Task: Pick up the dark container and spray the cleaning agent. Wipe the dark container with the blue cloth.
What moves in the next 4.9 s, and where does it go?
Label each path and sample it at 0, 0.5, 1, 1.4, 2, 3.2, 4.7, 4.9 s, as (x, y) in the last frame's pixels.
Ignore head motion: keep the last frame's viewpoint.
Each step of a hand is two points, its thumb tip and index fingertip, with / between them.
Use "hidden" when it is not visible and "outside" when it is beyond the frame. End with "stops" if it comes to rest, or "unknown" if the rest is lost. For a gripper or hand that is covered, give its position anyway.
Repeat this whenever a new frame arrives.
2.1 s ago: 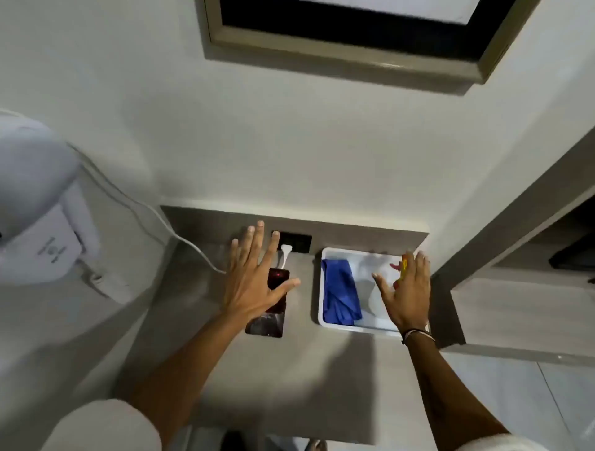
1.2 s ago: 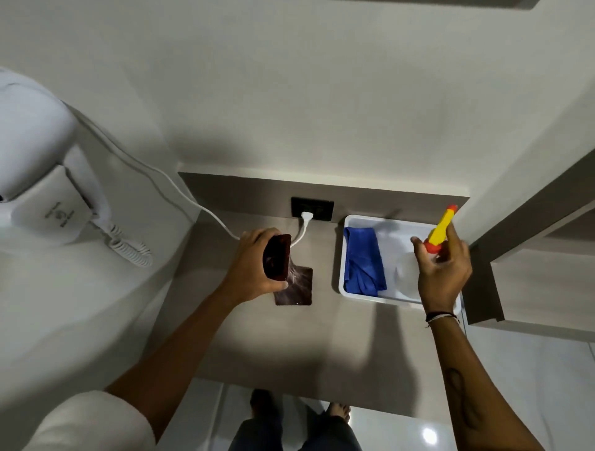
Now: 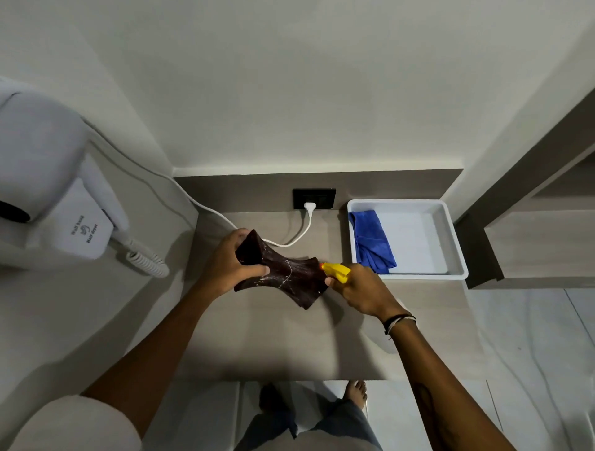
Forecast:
dark red hourglass-shaped container: (283, 271) (275, 270) (288, 271) (281, 273) (287, 275) (295, 274) (309, 263) (307, 262)
spray bottle with yellow trigger head: (364, 302) (340, 309) (369, 311) (347, 312) (371, 311) (375, 313) (423, 235) (423, 235)
left hand: (268, 273)/(255, 239) (264, 254)/(257, 235) (265, 295)/(258, 241) (270, 260)/(255, 263) (269, 261)/(258, 248) (285, 249)/(259, 263) (315, 293)/(293, 240) (318, 292)/(292, 239)
right hand: (327, 277)/(329, 270) (297, 278)/(291, 264) (331, 280)/(337, 285) (305, 287)/(302, 273) (326, 285)/(336, 287) (327, 292)/(333, 284) (365, 251)/(369, 230) (360, 244)/(364, 217)

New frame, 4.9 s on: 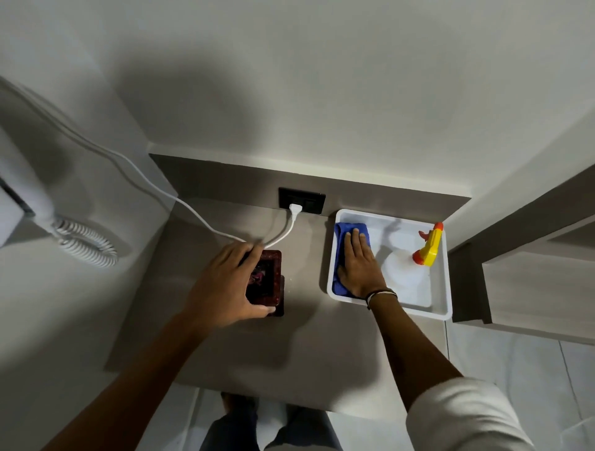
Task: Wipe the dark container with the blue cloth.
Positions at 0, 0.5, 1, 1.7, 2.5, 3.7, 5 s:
dark red hourglass-shaped container: (266, 282) (265, 280) (235, 289) (222, 297) stops
blue cloth: (349, 255) (352, 255) (324, 281) (269, 297) (263, 302) (259, 297) (255, 296)
left hand: (274, 314)/(260, 249) (277, 307)/(260, 250) (228, 314)/(219, 255) (211, 327)/(208, 267) (218, 325)/(210, 267) (210, 316)/(204, 261) (217, 321)/(206, 263)
right hand: (341, 261)/(351, 232) (342, 263)/(349, 235) (332, 295)/(328, 278) (260, 320)/(270, 285) (267, 320)/(268, 281) (269, 307)/(274, 274) (249, 313)/(258, 278)

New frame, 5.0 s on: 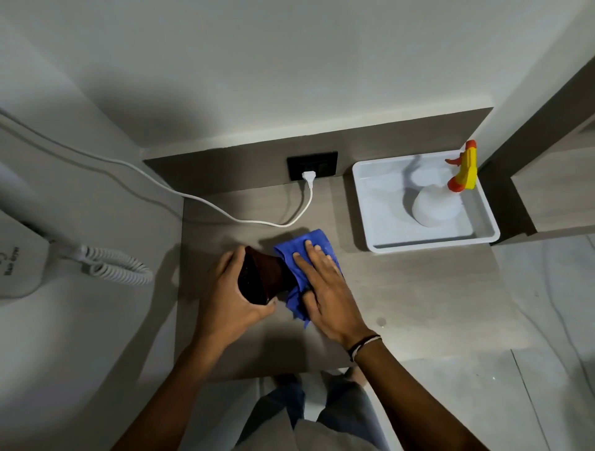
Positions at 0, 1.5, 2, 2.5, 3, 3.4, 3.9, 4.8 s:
dark red hourglass-shaped container: (273, 275) (289, 267) (296, 268) (291, 267) (287, 269) (287, 265) (280, 263) (291, 260)
blue cloth: (304, 270) (330, 255) (276, 287) (285, 284) (339, 270) (330, 257) (308, 267) (346, 267)
left hand: (275, 303)/(245, 250) (282, 300)/(261, 235) (280, 285)/(264, 237) (266, 300)/(245, 243) (290, 287)/(250, 217) (268, 288)/(243, 226) (279, 298)/(256, 240) (277, 288)/(259, 228)
right hand: (303, 288)/(301, 250) (336, 254)/(339, 233) (283, 299)/(277, 254) (298, 304)/(285, 257) (347, 263)/(334, 258) (343, 252)/(342, 232) (315, 287)/(307, 241) (361, 275)/(354, 239)

